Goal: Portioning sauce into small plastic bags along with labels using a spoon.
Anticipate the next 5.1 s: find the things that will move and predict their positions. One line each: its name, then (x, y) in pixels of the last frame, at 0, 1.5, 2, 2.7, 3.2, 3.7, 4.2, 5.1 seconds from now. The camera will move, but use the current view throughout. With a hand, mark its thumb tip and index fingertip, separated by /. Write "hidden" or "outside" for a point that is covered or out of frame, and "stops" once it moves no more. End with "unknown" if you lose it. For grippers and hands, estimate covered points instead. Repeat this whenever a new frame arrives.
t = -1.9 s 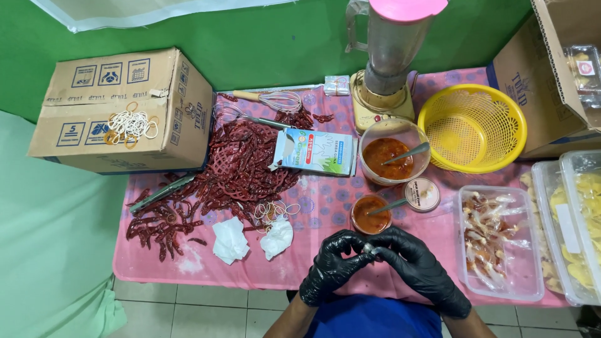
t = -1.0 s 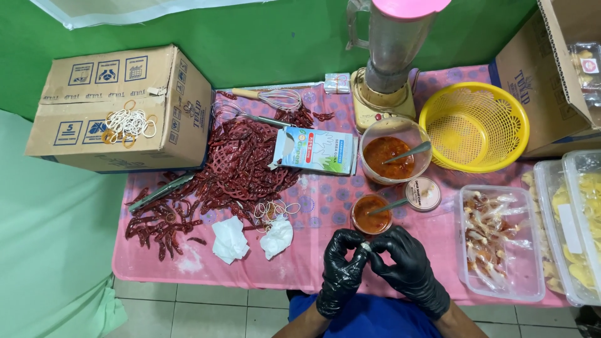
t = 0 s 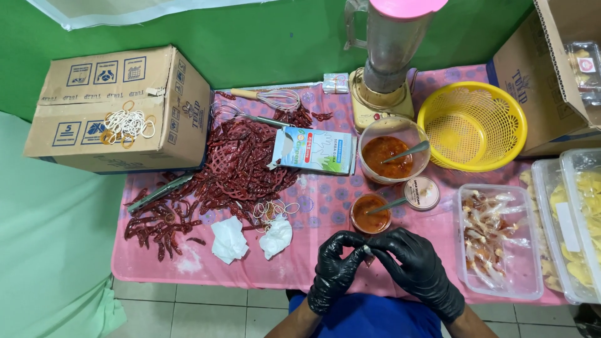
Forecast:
small tied sauce packet: (368, 253) (372, 241) (367, 241) (372, 248) (370, 245) (371, 245) (384, 262) hidden
left hand: (367, 245)/(364, 245) (370, 242)/(371, 240) (369, 240)/(367, 231) (374, 244)/(371, 242) (370, 245)/(369, 242) (371, 244)/(370, 238) (395, 272)/(390, 258) (325, 214)/(329, 208)
right hand: (376, 250)/(372, 241) (381, 235)/(376, 229) (378, 235)/(372, 230) (383, 232)/(379, 230) (380, 235)/(374, 234) (384, 234)/(379, 223) (405, 252)/(400, 249) (430, 242)/(428, 227)

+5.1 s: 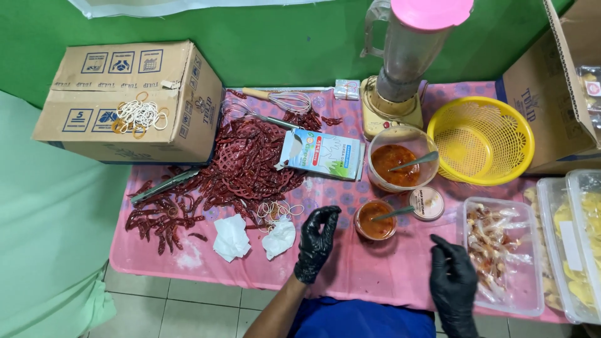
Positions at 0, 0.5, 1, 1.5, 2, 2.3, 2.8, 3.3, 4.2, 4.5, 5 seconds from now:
stack of folded plastic bags: (347, 89) (347, 89) (343, 118) (339, 143) (342, 243) (347, 255) (349, 264) (351, 265) (356, 262) (361, 268) (364, 268)
yellow rubber band: hidden hidden hidden hidden (343, 242) (347, 257) (348, 264) (350, 264) (355, 258) (364, 266) (372, 280)
left hand: (334, 216)/(338, 210) (342, 138)/(339, 120) (344, 141)/(348, 119) (346, 150)/(332, 132) (331, 236)/(349, 237) (341, 252)/(355, 245) (362, 276)/(362, 262) (360, 276)/(359, 253) (359, 267)/(360, 261) (361, 272)/(365, 269) (358, 268)/(370, 268)
right hand: (437, 250)/(435, 236) (397, 271)/(393, 272) (396, 293)/(393, 292) (400, 287)/(399, 285) (397, 291)/(391, 288) (360, 263)/(362, 248) (362, 267)/(363, 261) (363, 268)/(366, 265) (367, 270)/(368, 266) (374, 274)/(378, 267) (374, 285)/(376, 281)

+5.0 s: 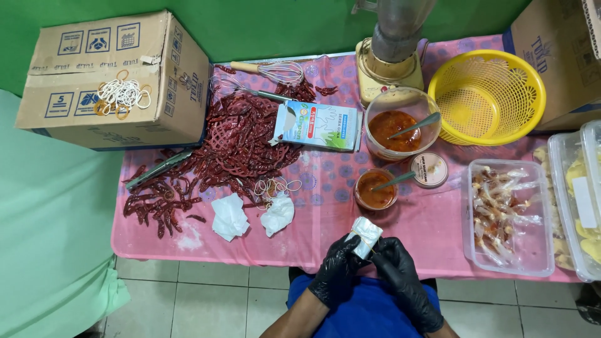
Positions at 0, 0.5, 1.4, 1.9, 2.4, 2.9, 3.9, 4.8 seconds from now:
stack of folded plastic bags: (363, 237) (371, 251) (370, 271) (362, 246) (343, 223) (348, 222) (338, 217) (338, 217)
yellow rubber band: (373, 250) (374, 245) (368, 261) hidden hidden hidden (341, 233) (272, 208)
left hand: (357, 237)/(369, 237) (367, 257)/(382, 247) (365, 283)/(375, 279) (361, 258)/(367, 247) (347, 230)/(354, 223) (350, 232)/(333, 221) (340, 233)/(344, 234) (269, 225)/(267, 201)
right hand: (375, 254)/(376, 250) (389, 241)/(385, 234) (382, 263)/(367, 247) (382, 236)/(381, 244) (409, 233)/(404, 227) (382, 246)/(373, 238) (372, 238)/(369, 218) (358, 230)/(358, 223)

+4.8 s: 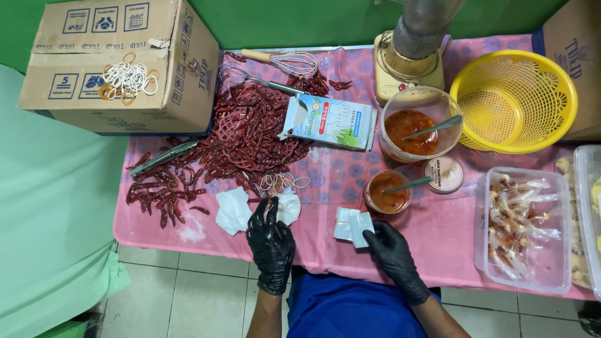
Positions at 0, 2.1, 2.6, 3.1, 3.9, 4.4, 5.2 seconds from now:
thin sheaf of clear plastic bags: (362, 229) (362, 233) (373, 234) (360, 227) (359, 234) (361, 235) (371, 241)
left hand: (275, 224)/(274, 199) (360, 241)/(359, 230) (349, 235)/(353, 218) (362, 231)/(368, 220) (368, 239)/(368, 218) (357, 234)/(361, 226) (359, 240)/(363, 233)
right hand: (366, 233)/(366, 225) (359, 245)/(369, 220) (380, 241)/(380, 232) (368, 244)/(368, 231) (368, 248)/(370, 235) (379, 240)/(381, 229) (387, 241)/(389, 225)

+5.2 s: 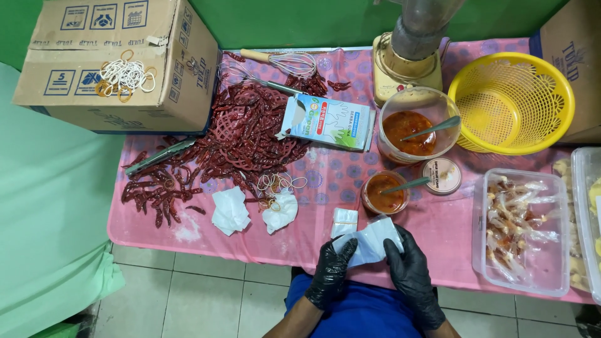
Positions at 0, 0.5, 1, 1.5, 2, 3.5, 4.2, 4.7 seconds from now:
thin sheaf of clear plastic bags: (369, 242) (364, 243) (364, 247) (367, 229) (343, 245) (338, 177) stops
left hand: (358, 241)/(362, 234) (352, 240)/(358, 236) (349, 239)/(354, 234) (340, 233)/(334, 215) (325, 233)/(344, 226) (347, 196)/(327, 178) (348, 233)/(333, 211) (361, 245)/(346, 218)
right hand: (385, 243)/(387, 227) (392, 241)/(385, 234) (384, 247)/(385, 253) (391, 236)/(389, 227) (344, 268)/(352, 251) (371, 239)/(370, 224) (361, 240)/(362, 223) (363, 240)/(373, 227)

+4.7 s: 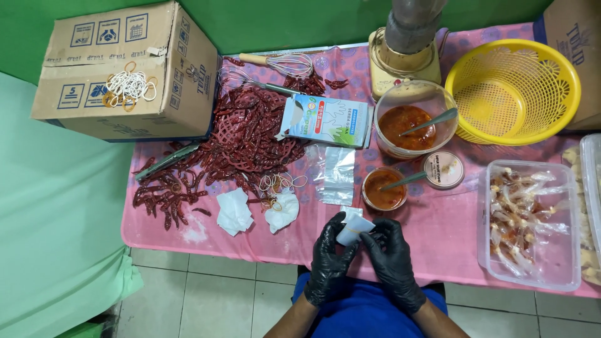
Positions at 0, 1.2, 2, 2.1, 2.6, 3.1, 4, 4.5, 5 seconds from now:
thin sheaf of clear plastic bags: (355, 231) (358, 241) (364, 237) (358, 240) (357, 238) (361, 241) (373, 245) (377, 245) (369, 246)
left hand: (359, 241)/(344, 215) (355, 247)/(353, 234) (345, 242)/(347, 218) (347, 244)/(348, 220) (349, 242)/(349, 220) (356, 241)/(354, 219) (348, 235)/(364, 224) (351, 233)/(358, 226) (365, 242)/(359, 225)
right hand: (363, 236)/(372, 224) (397, 227)/(397, 224) (378, 241)/(377, 231) (372, 243)/(371, 233) (359, 255)/(365, 233) (371, 249)/(372, 229) (376, 244)/(371, 242) (382, 241)/(378, 255) (378, 245)/(371, 243)

